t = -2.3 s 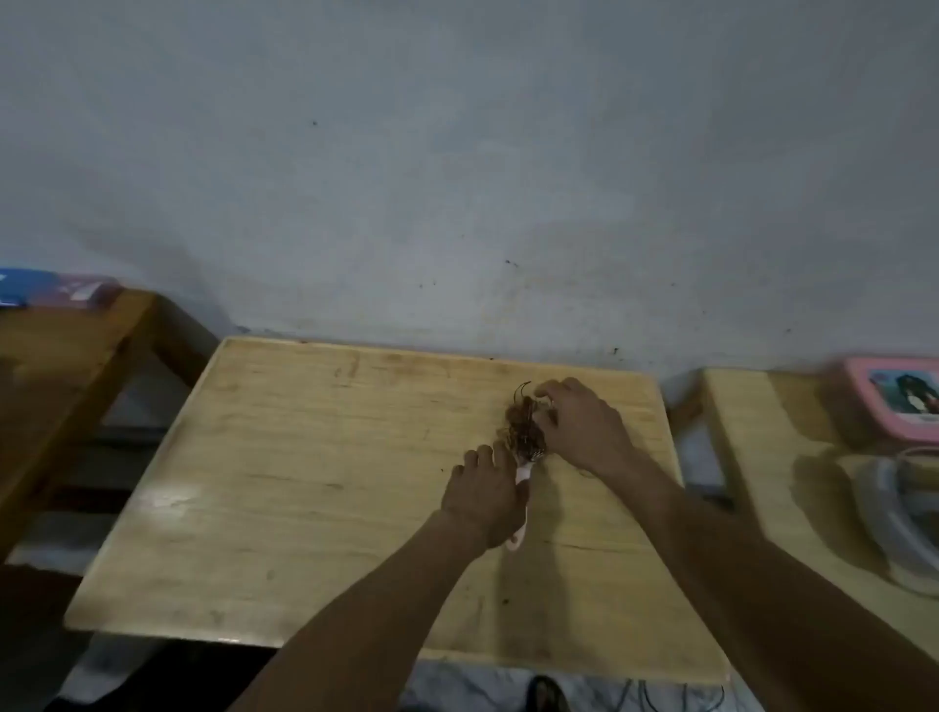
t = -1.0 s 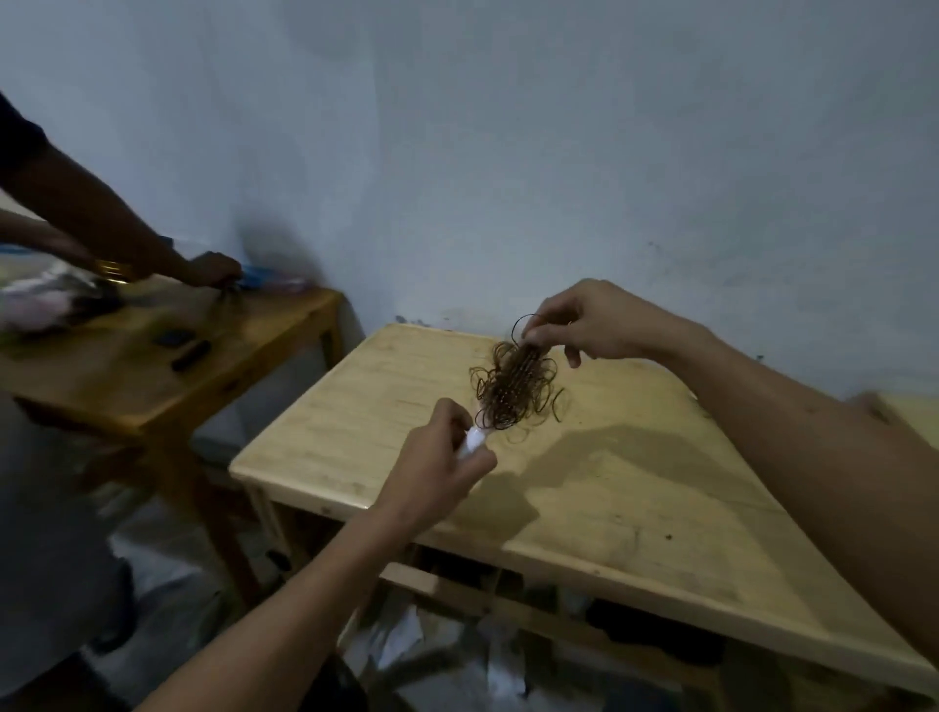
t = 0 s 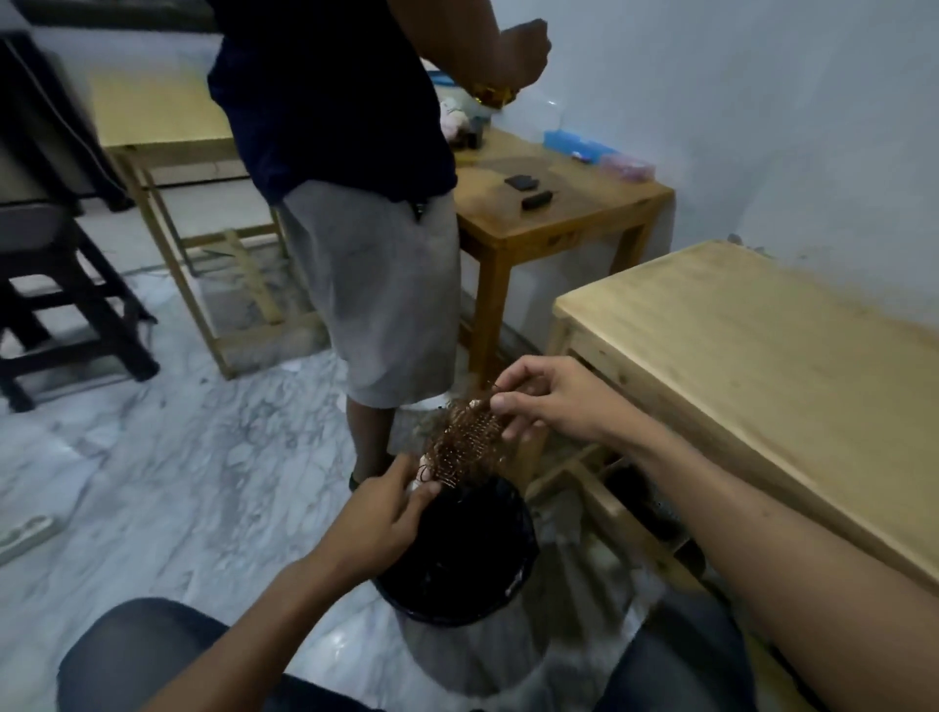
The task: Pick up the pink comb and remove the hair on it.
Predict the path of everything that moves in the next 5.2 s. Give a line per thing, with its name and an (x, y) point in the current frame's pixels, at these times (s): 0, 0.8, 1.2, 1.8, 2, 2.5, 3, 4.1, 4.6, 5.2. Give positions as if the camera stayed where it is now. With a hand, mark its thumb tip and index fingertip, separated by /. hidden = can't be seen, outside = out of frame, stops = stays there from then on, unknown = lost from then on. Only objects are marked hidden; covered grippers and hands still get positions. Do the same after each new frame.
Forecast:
pink comb: (449, 455) (381, 503) (409, 485) (384, 450) (395, 449) (402, 439) (394, 420) (402, 428) (389, 451) (402, 443)
left hand: (437, 479)/(418, 486) (377, 520)/(361, 536) (408, 504)/(394, 519) (391, 468)/(385, 487) (398, 467)/(391, 486) (403, 459)/(393, 473) (404, 437)/(393, 462) (394, 448)/(396, 451) (376, 471)/(361, 461) (391, 461)/(391, 462)
right hand: (495, 399)/(497, 394) (518, 431)/(515, 435) (502, 441)/(498, 424) (511, 478)/(510, 492) (502, 485)/(494, 470) (447, 467)/(443, 472) (484, 488)/(482, 494) (447, 511)/(449, 425) (485, 436)/(475, 433) (466, 488)/(470, 422)

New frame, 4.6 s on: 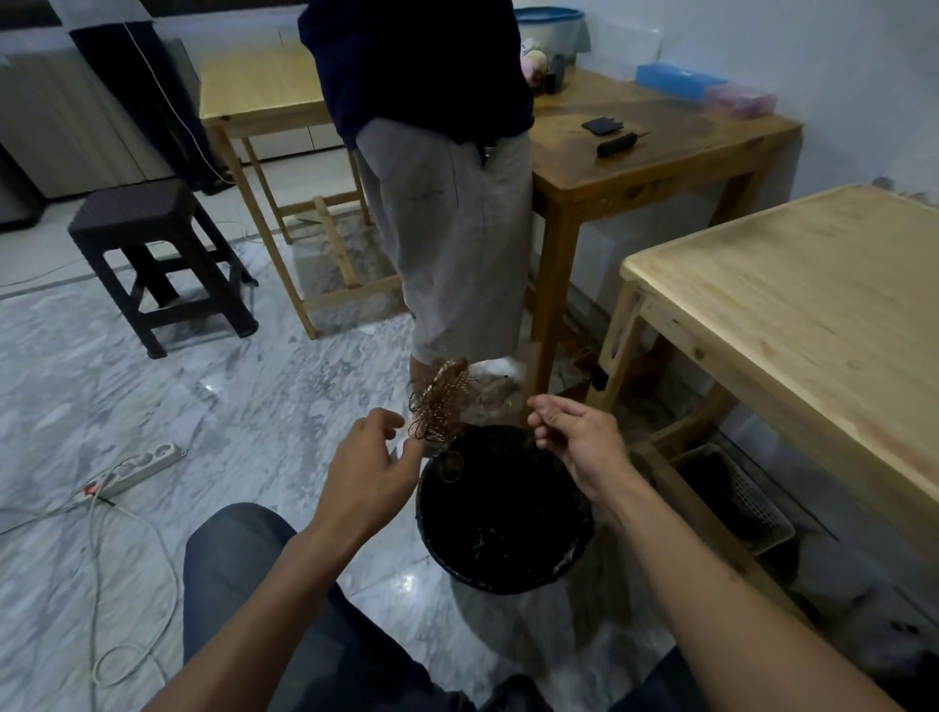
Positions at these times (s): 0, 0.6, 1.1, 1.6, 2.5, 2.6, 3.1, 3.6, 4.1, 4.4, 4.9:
pink comb: (431, 414) (441, 406) (422, 390) (418, 387) (451, 403) (447, 398) (491, 395) (441, 399) (450, 406) (473, 421) (444, 431)
left hand: (416, 432)/(404, 421) (428, 424)/(429, 425) (409, 405)/(410, 411) (406, 412)/(403, 410) (444, 420)/(443, 423) (434, 416)/(435, 415) (472, 416)/(475, 413) (429, 418)/(409, 395) (436, 427)/(431, 418) (457, 442)/(455, 433) (432, 448)/(432, 451)
right hand: (537, 407)/(526, 403) (512, 460)/(525, 391) (549, 397)/(557, 417) (536, 444)/(530, 441) (528, 413)/(522, 411) (550, 417)/(545, 420) (476, 485)/(490, 400) (594, 418)/(579, 423) (546, 450)/(542, 433) (520, 389)/(517, 389) (574, 400)/(566, 399)

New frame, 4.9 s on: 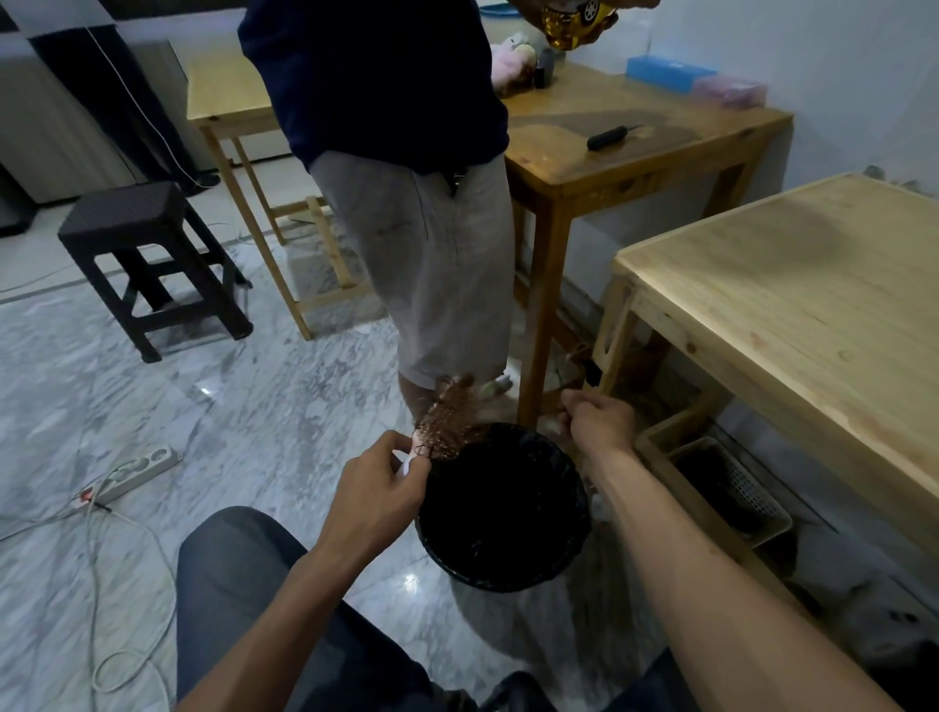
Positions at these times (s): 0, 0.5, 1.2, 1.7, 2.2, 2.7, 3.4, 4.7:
pink comb: (436, 430) (360, 401) (444, 425) (374, 400) (449, 412) (384, 393) (437, 402) (421, 394)
left hand: (423, 447)/(423, 451) (356, 421)/(357, 424) (434, 448)/(433, 447) (377, 423)/(371, 416) (437, 442)/(442, 436) (387, 419)/(390, 414) (421, 434)/(432, 420) (408, 424)/(409, 405)
right hand: (567, 396)/(559, 395) (601, 436)/(592, 441) (497, 430)/(495, 423) (569, 436)/(565, 437) (494, 430)/(489, 394) (520, 425)/(520, 425) (480, 429)/(475, 436) (535, 409)/(528, 412)

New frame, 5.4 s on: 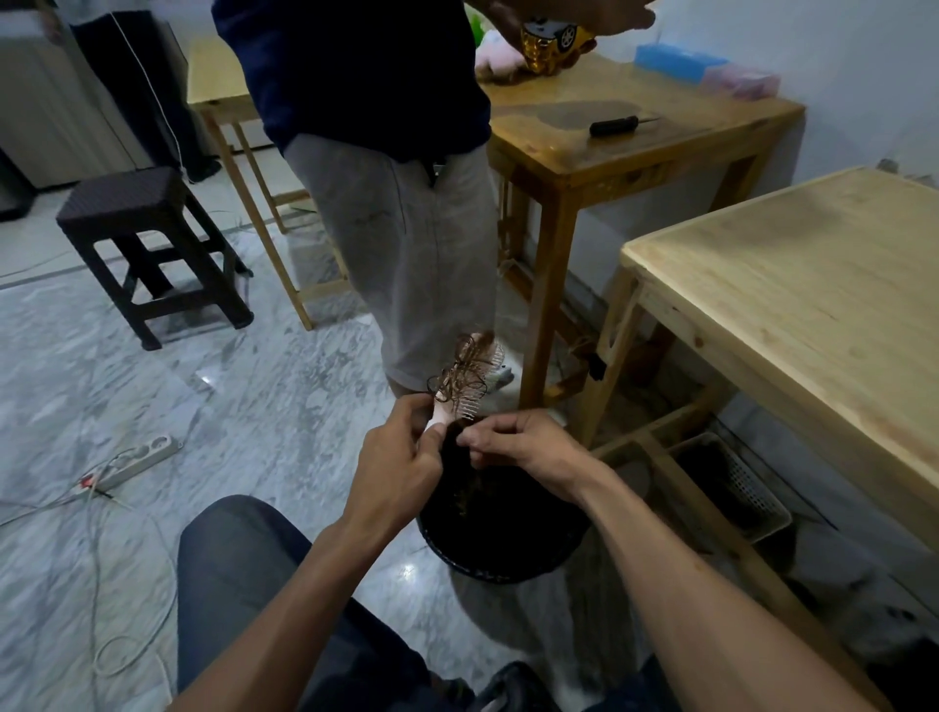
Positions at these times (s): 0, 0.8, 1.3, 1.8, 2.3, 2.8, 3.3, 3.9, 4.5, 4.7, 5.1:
pink comb: (455, 393) (429, 399) (455, 411) (426, 402) (448, 417) (391, 395) (436, 414) (465, 424) (455, 418) (437, 421) (443, 414)
left hand: (439, 420)/(437, 397) (418, 422)/(418, 413) (440, 437)/(444, 426) (412, 430)/(417, 422) (432, 443)/(439, 434) (387, 427)/(392, 419) (419, 441)/(426, 435) (436, 454)/(445, 449) (431, 449)/(438, 444) (413, 449)/(423, 444) (423, 445)/(430, 441)
right hand: (461, 438)/(455, 437) (538, 427)/(521, 419) (487, 383)/(491, 381) (548, 386)/(544, 386) (510, 380)/(506, 385) (614, 410)/(611, 417) (561, 427)/(552, 405) (540, 357)/(535, 360) (493, 385)/(494, 381) (536, 375)/(531, 377) (521, 422)/(525, 388)

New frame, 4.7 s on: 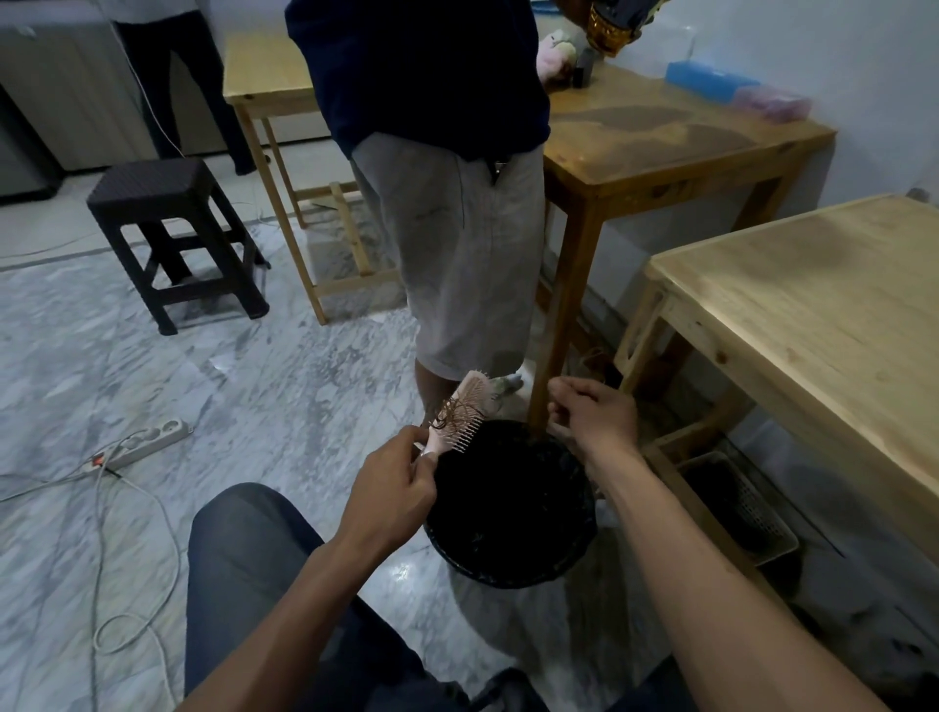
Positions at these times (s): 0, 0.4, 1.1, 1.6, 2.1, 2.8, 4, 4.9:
pink comb: (456, 420) (462, 414) (454, 401) (475, 408) (456, 402) (494, 427) (444, 405) (466, 419)
left hand: (431, 446)/(441, 442) (441, 443)/(448, 440) (433, 433)/(440, 423) (451, 441)/(459, 435) (436, 434)/(441, 427) (469, 458)/(477, 452) (422, 439)/(425, 433) (442, 454)/(447, 439)
right hand: (555, 382)/(550, 383) (537, 427)/(542, 394) (574, 439)/(566, 433) (489, 414)/(486, 414) (536, 423)/(534, 413) (545, 382)/(531, 386) (610, 387)/(602, 388) (542, 411)/(546, 405)

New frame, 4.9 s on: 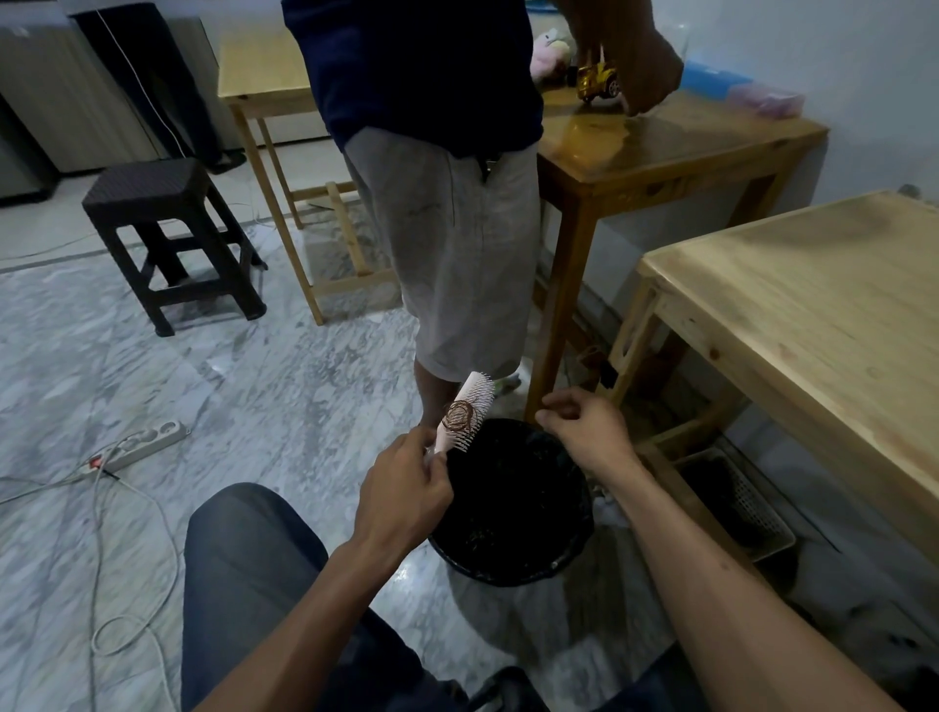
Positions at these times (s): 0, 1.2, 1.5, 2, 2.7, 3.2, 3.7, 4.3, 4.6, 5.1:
pink comb: (461, 417) (470, 411) (492, 405) (467, 412) (483, 434) (441, 419) (478, 405) (467, 409) (474, 401) (469, 396)
left hand: (437, 452)/(442, 437) (449, 443)/(453, 428) (466, 438)/(449, 395) (443, 441)/(426, 407) (464, 455)/(443, 410) (428, 448)/(410, 428) (460, 437)/(446, 412) (439, 449)/(432, 419) (443, 443)/(438, 414) (445, 433)/(437, 413)
right hand: (537, 409)/(541, 402) (540, 420)/(545, 386) (493, 410)/(482, 418) (545, 397)/(536, 394) (500, 395)/(495, 396) (582, 359)/(566, 361) (485, 410)/(477, 416) (540, 393)/(532, 399) (492, 435)/(489, 418) (516, 421)/(510, 427)

